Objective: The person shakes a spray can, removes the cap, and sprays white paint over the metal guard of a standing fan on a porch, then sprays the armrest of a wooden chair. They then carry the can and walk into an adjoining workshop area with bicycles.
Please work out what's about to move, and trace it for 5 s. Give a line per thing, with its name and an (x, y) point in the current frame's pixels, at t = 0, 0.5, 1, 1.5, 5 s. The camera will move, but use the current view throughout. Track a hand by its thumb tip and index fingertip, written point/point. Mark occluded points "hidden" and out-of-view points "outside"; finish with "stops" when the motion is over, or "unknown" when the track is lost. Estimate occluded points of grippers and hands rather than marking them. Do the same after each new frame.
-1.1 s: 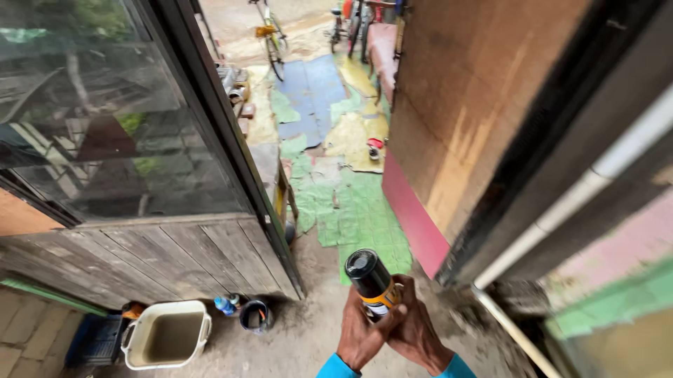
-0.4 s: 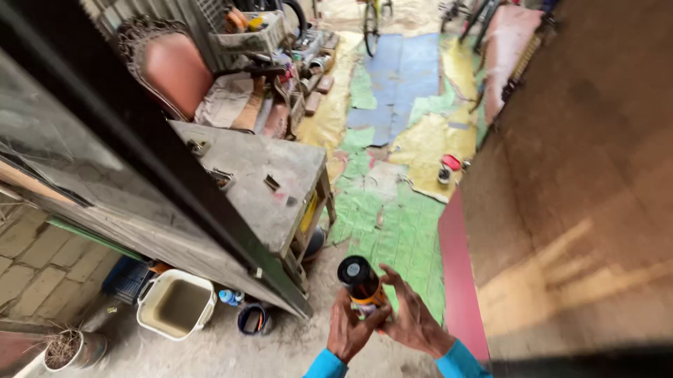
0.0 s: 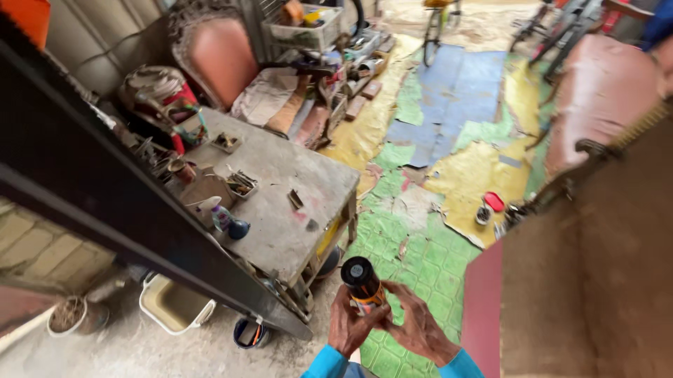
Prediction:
spray can with black cap and orange label: (364, 287) (331, 212) (328, 177) (258, 141) outside
left hand: (385, 306)/(366, 282) (323, 209)/(343, 211) (344, 184)/(327, 178) (280, 141)/(258, 142) (235, 204)/(220, 213)
right hand: (376, 322)/(383, 281) (381, 237)/(381, 214) (349, 192)/(340, 169) (282, 168)/(265, 145) (72, 25)/(66, 27)

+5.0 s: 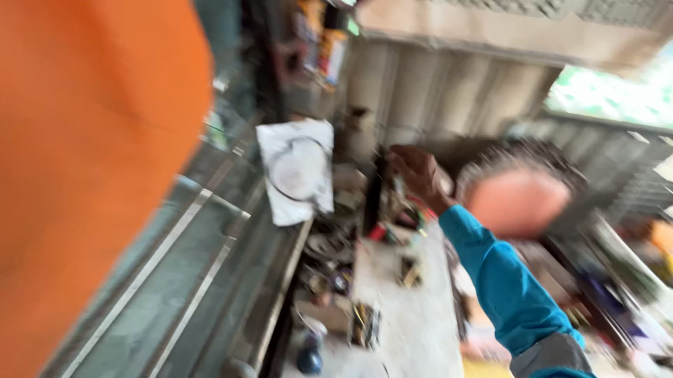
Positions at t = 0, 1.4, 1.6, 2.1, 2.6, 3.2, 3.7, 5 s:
left hand: (328, 376)/(315, 359) outside outside outside outside outside outside outside
right hand: (390, 155)/(390, 148) outside outside outside outside outside outside outside

